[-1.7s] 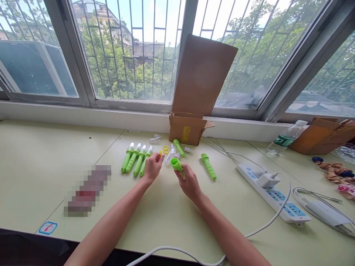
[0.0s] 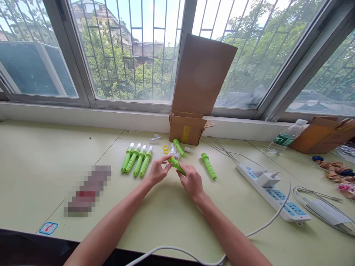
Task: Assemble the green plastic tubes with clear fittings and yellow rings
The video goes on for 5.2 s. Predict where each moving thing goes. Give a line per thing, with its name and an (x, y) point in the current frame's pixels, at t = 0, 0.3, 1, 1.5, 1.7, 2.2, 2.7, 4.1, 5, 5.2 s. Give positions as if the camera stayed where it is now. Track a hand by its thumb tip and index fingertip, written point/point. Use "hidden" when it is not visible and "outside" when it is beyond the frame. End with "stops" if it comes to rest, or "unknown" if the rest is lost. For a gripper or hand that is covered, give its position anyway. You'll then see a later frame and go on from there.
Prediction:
green plastic tube: (177, 166) (177, 166) (177, 168) (178, 168) (178, 169) (178, 169) (179, 168) (185, 171) (186, 179) (185, 179)
yellow ring: (170, 158) (171, 159) (173, 163) (175, 163) (173, 164) (173, 164) (175, 162) (179, 160) stops
left hand: (174, 164)/(174, 157) (174, 164)/(174, 158) (177, 167)/(178, 161) (178, 168)/(176, 164) (178, 169)/(173, 166) (178, 169)/(171, 167) (178, 168)/(174, 166) (180, 168)/(177, 165) (179, 166)/(175, 166) (179, 165)/(175, 165)

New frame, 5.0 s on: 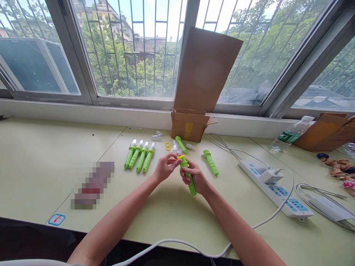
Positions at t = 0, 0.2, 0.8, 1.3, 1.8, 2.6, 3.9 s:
green plastic tube: (188, 175) (188, 175) (184, 169) (184, 173) (184, 174) (182, 172) (179, 165)
right hand: (183, 169)/(178, 157) (183, 168)/(179, 156) (179, 165)/(177, 163) (181, 165)/(179, 169) (177, 168)/(178, 172) (177, 167)/(175, 169) (176, 167)/(179, 174)

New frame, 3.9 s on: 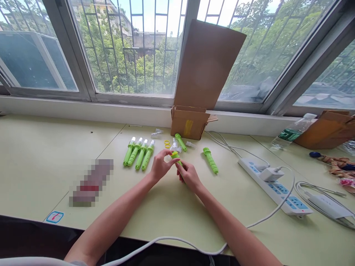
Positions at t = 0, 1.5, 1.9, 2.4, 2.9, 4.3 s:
green plastic tube: (179, 163) (182, 170) (179, 163) (180, 164) (182, 170) (182, 170)

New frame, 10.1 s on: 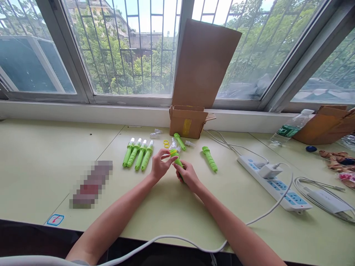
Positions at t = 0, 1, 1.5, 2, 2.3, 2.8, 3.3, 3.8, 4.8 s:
green plastic tube: (178, 162) (181, 168) (177, 160) (181, 167) (182, 167) (179, 161) (181, 166) (178, 159) (176, 155)

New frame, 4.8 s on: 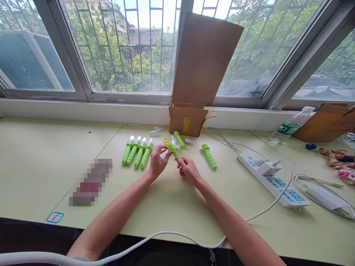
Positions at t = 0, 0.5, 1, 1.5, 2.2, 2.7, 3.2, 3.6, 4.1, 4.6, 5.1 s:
yellow ring: (170, 146) (163, 141) (162, 141) (164, 141) (165, 142) (169, 145) (172, 148) stops
left hand: (172, 153)/(168, 149) (166, 147)/(162, 145) (166, 146)/(161, 144) (167, 147)/(162, 145) (168, 148)/(163, 146) (172, 153)/(168, 149) (175, 155)/(171, 151) stops
right hand: (176, 158)/(178, 164) (192, 150)/(184, 158) (179, 174)/(187, 173) (180, 174)/(189, 173) (184, 160)/(188, 167) (175, 163)/(177, 164) (176, 163)/(182, 167) stops

